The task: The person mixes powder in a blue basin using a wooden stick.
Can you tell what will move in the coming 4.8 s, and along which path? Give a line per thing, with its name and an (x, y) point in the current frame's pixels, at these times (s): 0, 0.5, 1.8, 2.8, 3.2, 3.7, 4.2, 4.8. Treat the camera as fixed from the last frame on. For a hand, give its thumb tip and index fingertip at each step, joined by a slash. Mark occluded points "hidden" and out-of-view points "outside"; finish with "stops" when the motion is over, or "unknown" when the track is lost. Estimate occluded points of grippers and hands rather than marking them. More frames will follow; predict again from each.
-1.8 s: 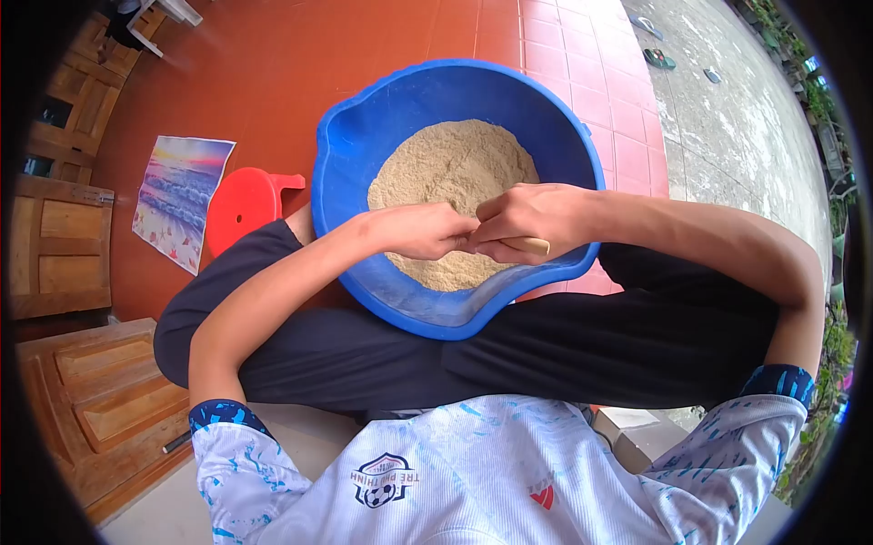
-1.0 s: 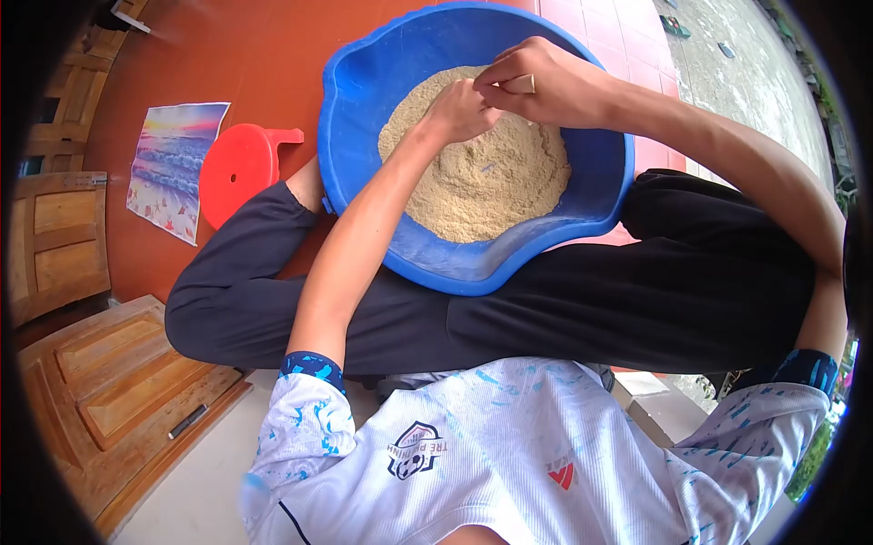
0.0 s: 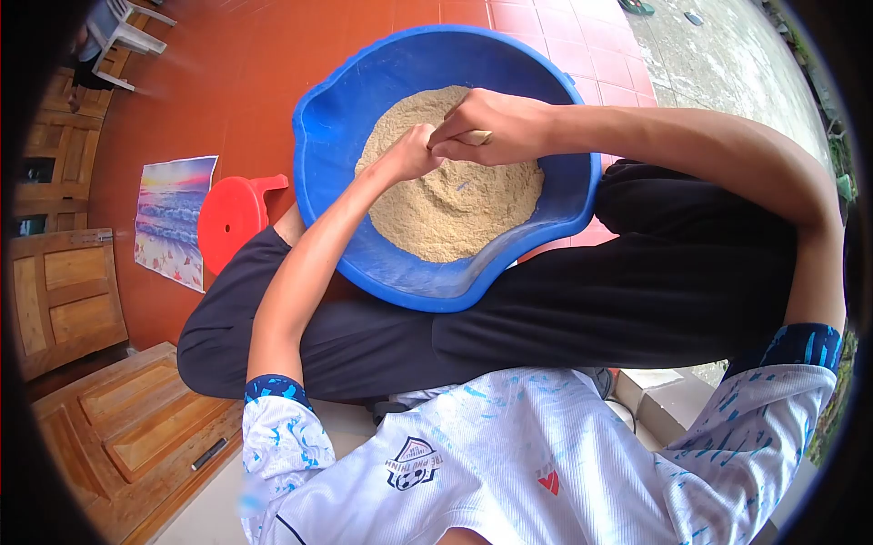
wooden stick: (443, 143) (498, 124) (439, 144) (442, 177) (482, 145) (441, 168) (484, 145) (472, 179)
left hand: (442, 147)/(437, 149) (533, 131)/(512, 150) (452, 145)/(448, 140) (464, 196)/(450, 196) (502, 142)/(495, 135) (467, 190)/(437, 198) (512, 143)/(500, 140) (502, 230)/(468, 221)
right hand: (441, 153)/(444, 152) (474, 105)/(488, 113) (442, 152)/(442, 151) (460, 182)/(444, 183) (478, 140)/(485, 138) (446, 152)/(450, 166) (475, 151)/(490, 143) (466, 156)/(472, 163)

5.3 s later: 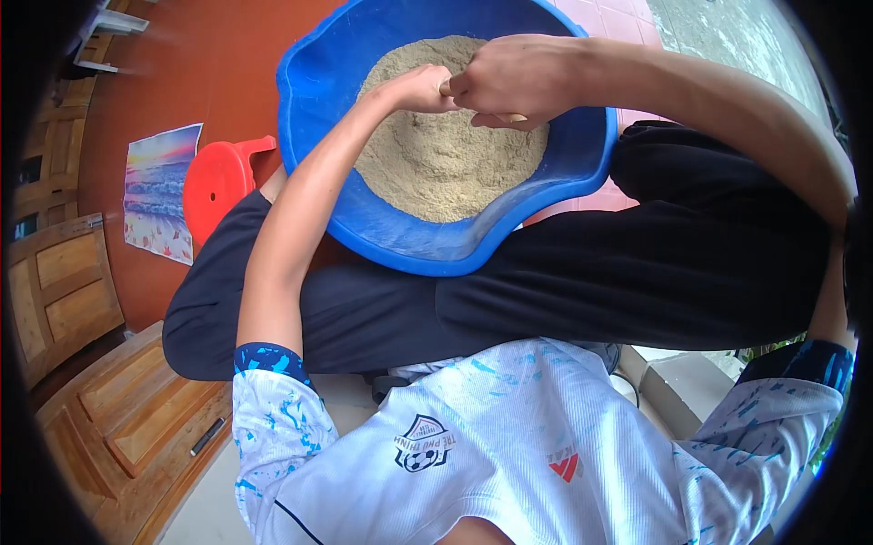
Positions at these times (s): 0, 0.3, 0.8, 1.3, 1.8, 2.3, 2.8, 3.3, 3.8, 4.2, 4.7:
blue plastic basin of powder: (449, 125) (449, 125) (449, 125) (449, 125) (449, 125) (449, 125) (449, 125) (460, 118) (467, 171) (454, 179) (458, 146)
wooden stick: (449, 90) (452, 152) (500, 143) (450, 135) (478, 104) (468, 147) (503, 95) (556, 102) (550, 107) (554, 119) (556, 123)
left hand: (457, 109)/(450, 99) (463, 187)/(435, 182) (536, 112)/(518, 116) (468, 172)/(442, 172) (548, 131)/(522, 138) (500, 181)/(475, 185) (318, 153)/(253, 101) (315, 122)/(311, 96) (306, 133)/(306, 115) (309, 133)/(295, 99) (312, 126)/(301, 95)
right hand: (486, 120)/(485, 101) (477, 147)/(472, 158) (514, 144)/(524, 124) (467, 136)/(457, 142) (494, 102)/(508, 96) (471, 134)/(472, 143) (529, 31)/(534, 41) (603, 49)/(584, 51) (621, 66)/(600, 54) (641, 72)/(616, 62) (626, 63)/(609, 59)

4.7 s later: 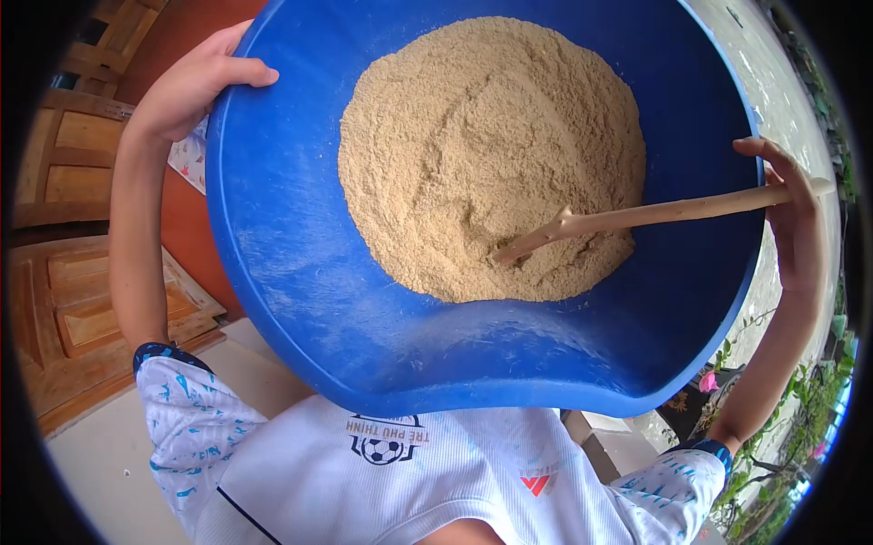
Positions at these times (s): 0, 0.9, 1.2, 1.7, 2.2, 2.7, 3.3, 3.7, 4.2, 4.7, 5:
blue plastic basin of powder: (488, 177) (504, 139) (495, 134) (496, 134) (486, 148) (493, 144) (494, 146) (489, 150) (499, 134) (521, 106) (532, 86)
wooden stick: (648, 214) (661, 211) (653, 205) (648, 195) (638, 197) (643, 202) (644, 201) (640, 198) (655, 198) (709, 230) (772, 256)
left hand: (276, 70)/(297, 33) (292, 22)/outside unknown
right hand: (777, 153)/(747, 143) (769, 156)/(743, 154) (771, 171)/(744, 167) (768, 164)/(742, 161) (761, 172)/(740, 164) (764, 169)/(740, 167) (764, 169)/(742, 164) (764, 171)/(741, 165) (773, 181)/(746, 181) (800, 196)/(776, 191) unknown

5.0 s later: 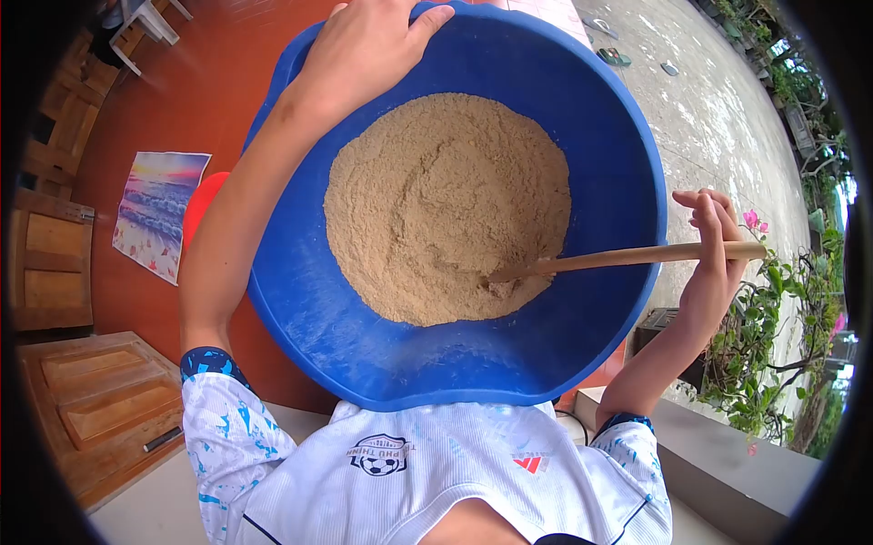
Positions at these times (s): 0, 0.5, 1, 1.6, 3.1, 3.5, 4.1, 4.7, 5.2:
wooden stick: (621, 256) (548, 87) (533, 169) (485, 179) (496, 194) (506, 173) (456, 137) (418, 121) (435, 165)
left hand: (452, 12)/(412, 17) (455, 66)/(461, 28) (479, 80)/(474, 48) (538, 206)/(482, 229) (522, 199)/(518, 212) (529, 185)/(517, 200) (473, 151)/(449, 160) (520, 208)/(521, 214) (439, 231)/(435, 246)
right hand: (710, 195)/(688, 190) (468, 1)/(461, 47) (478, 13)/(485, 65) (439, 55)/(464, 118) (452, 82)/(490, 140) (480, 38)/(485, 101) (472, 53)/(462, 108) (360, 140)/(395, 157) (402, 51)/(399, 112)

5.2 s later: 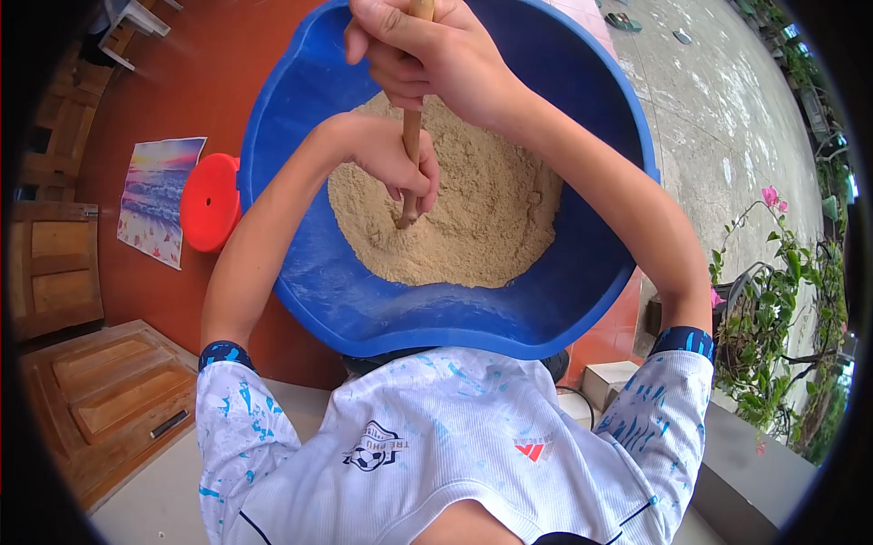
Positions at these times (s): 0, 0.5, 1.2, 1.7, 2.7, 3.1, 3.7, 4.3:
wooden stick: (412, 123) (384, 98) (387, 50) (409, 108) (411, 59) (441, 135) (354, 97) (348, 59)
left hand: (427, 195)/(425, 211) (506, 117)/(507, 126) (516, 139)/(518, 140) (414, 161)/(408, 173) (432, 144)/(445, 139) (488, 204)/(493, 203) (425, 200)/(439, 197) (505, 182)/(512, 175)
right hand: (355, 3)/(358, 67) (329, 101)/(339, 101) (332, 78)/(335, 84) outside/(355, 35) (333, 75)/(317, 69) (344, 37)/(353, 70) (318, 98)/(314, 97) (331, 70)/(328, 68)

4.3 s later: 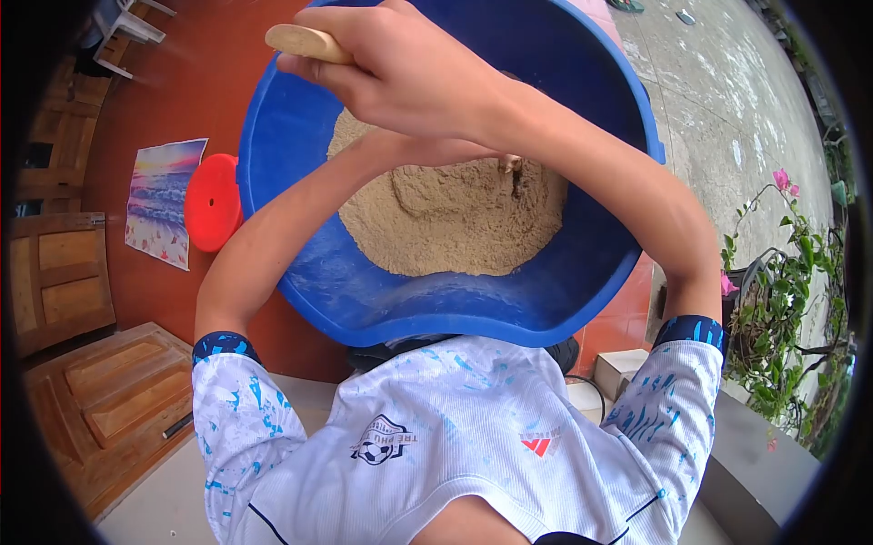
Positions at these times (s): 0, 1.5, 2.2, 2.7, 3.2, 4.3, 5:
wooden stick: (331, 52) (392, 100) (499, 87) (397, 68) (436, 110) (446, 98) (393, 70)
left hand: (506, 169)/(513, 161) (381, 126)/(381, 130) (530, 153)/(525, 147) (398, 114)/(406, 118) (479, 200)/(477, 217) (489, 188)/(481, 204) (383, 114)/(369, 124)
right hand: (310, 65)/(309, 64) outside/(367, 23) outside/(390, 20) (308, 9)/(323, 42) (335, 25)/(351, 55) outside/(361, 31) outside/(365, 5)

